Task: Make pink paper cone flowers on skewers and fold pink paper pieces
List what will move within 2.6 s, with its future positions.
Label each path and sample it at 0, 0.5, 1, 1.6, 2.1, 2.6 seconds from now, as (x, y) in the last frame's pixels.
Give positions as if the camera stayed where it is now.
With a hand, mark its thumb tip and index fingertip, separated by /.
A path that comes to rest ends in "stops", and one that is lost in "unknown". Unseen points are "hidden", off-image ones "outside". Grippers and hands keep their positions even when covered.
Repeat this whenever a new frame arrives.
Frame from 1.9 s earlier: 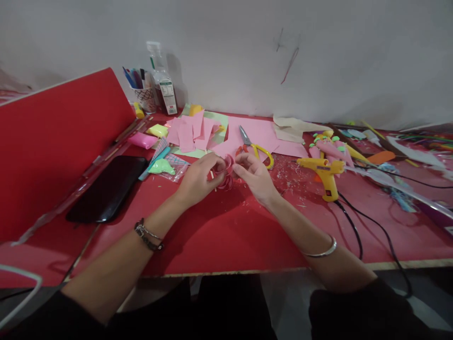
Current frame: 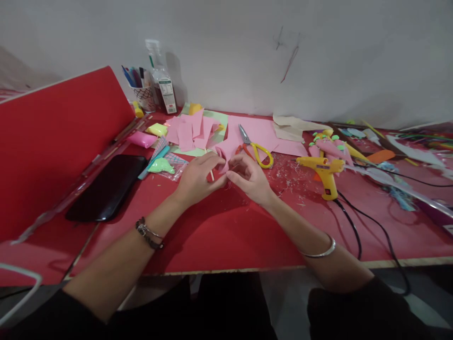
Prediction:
left hand: (227, 172)/(224, 172) (229, 172)/(227, 172) (226, 170)/(228, 174) (221, 164)/(219, 172) (228, 170)/(225, 176) (228, 170)/(225, 175)
right hand: (226, 173)/(230, 167) (228, 170)/(230, 169) (234, 164)/(235, 169) (230, 173)/(230, 179) (232, 166)/(243, 172) (229, 166)/(232, 163)

